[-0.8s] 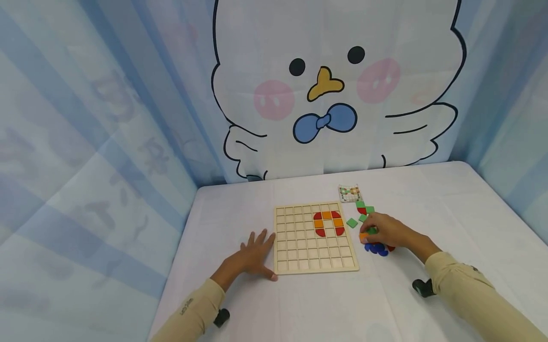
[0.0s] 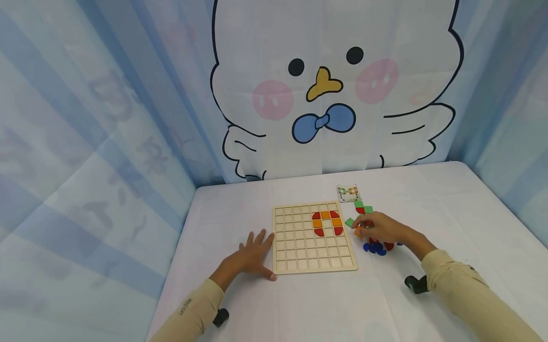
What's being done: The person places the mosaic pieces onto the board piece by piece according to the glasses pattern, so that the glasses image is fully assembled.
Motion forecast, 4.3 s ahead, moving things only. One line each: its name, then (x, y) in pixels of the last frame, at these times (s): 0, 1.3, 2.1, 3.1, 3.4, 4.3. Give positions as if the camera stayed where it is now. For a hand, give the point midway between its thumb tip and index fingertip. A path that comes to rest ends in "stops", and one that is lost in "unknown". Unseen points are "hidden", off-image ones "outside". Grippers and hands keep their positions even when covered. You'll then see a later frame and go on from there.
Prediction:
orange square tile: (359, 231) (332, 230) stops
right hand: (354, 230) (332, 230) (329, 230) (330, 231) (331, 230) (335, 224)

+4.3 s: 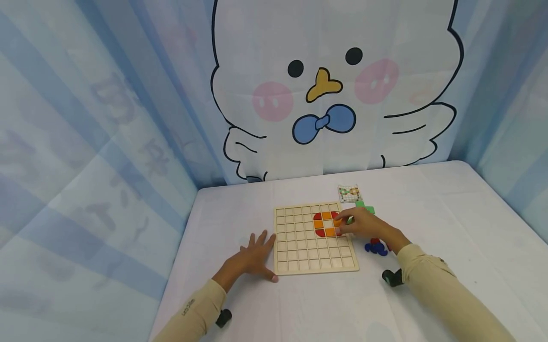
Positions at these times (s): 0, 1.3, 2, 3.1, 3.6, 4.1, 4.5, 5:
green square tile: (370, 209) (371, 210) (372, 211) (340, 210) (317, 218) (309, 223) stops
right hand: (336, 225) (372, 209) (371, 213) (340, 211) (317, 217) (309, 222) stops

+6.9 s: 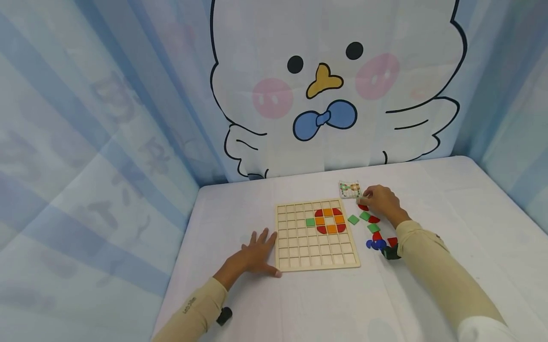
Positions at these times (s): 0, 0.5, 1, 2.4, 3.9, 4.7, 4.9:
green square tile: (360, 200) (361, 199) (355, 200) (316, 212) (301, 223) stops
right hand: (362, 199) (359, 200) (354, 199) (315, 212) (302, 222) (301, 222) (306, 216)

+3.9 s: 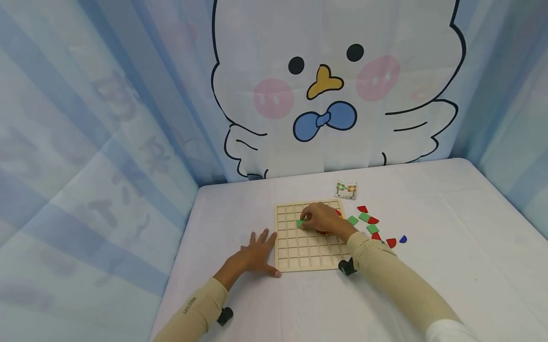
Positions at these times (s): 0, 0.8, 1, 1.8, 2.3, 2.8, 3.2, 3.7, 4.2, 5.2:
right hand: (301, 223) (301, 222) (305, 217) (347, 205) (358, 203) (363, 204) (365, 206) (364, 207) stops

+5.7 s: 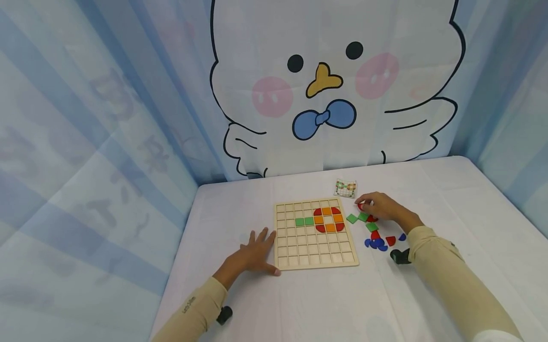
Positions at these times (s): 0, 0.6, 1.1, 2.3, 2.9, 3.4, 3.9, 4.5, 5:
red quarter-circle tile: (361, 206) (363, 209) (362, 211) (319, 205) (302, 209) (301, 213) stops
right hand: (359, 205) (361, 210) (358, 212) (317, 208) (300, 211) stops

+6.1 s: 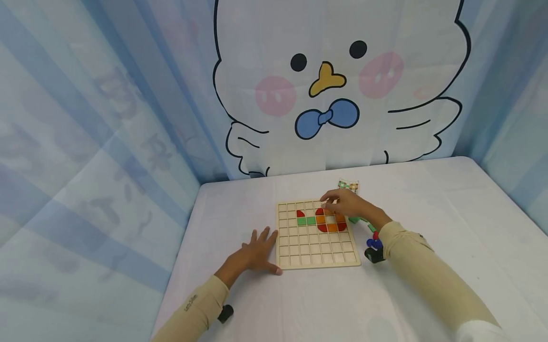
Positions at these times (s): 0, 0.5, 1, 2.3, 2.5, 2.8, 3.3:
green square tile: (365, 217) (365, 217) (365, 216) (358, 214) (351, 212) (338, 209) (314, 210)
right hand: (323, 204) (360, 211) (363, 215) (357, 213) (350, 211) (337, 210) (315, 210)

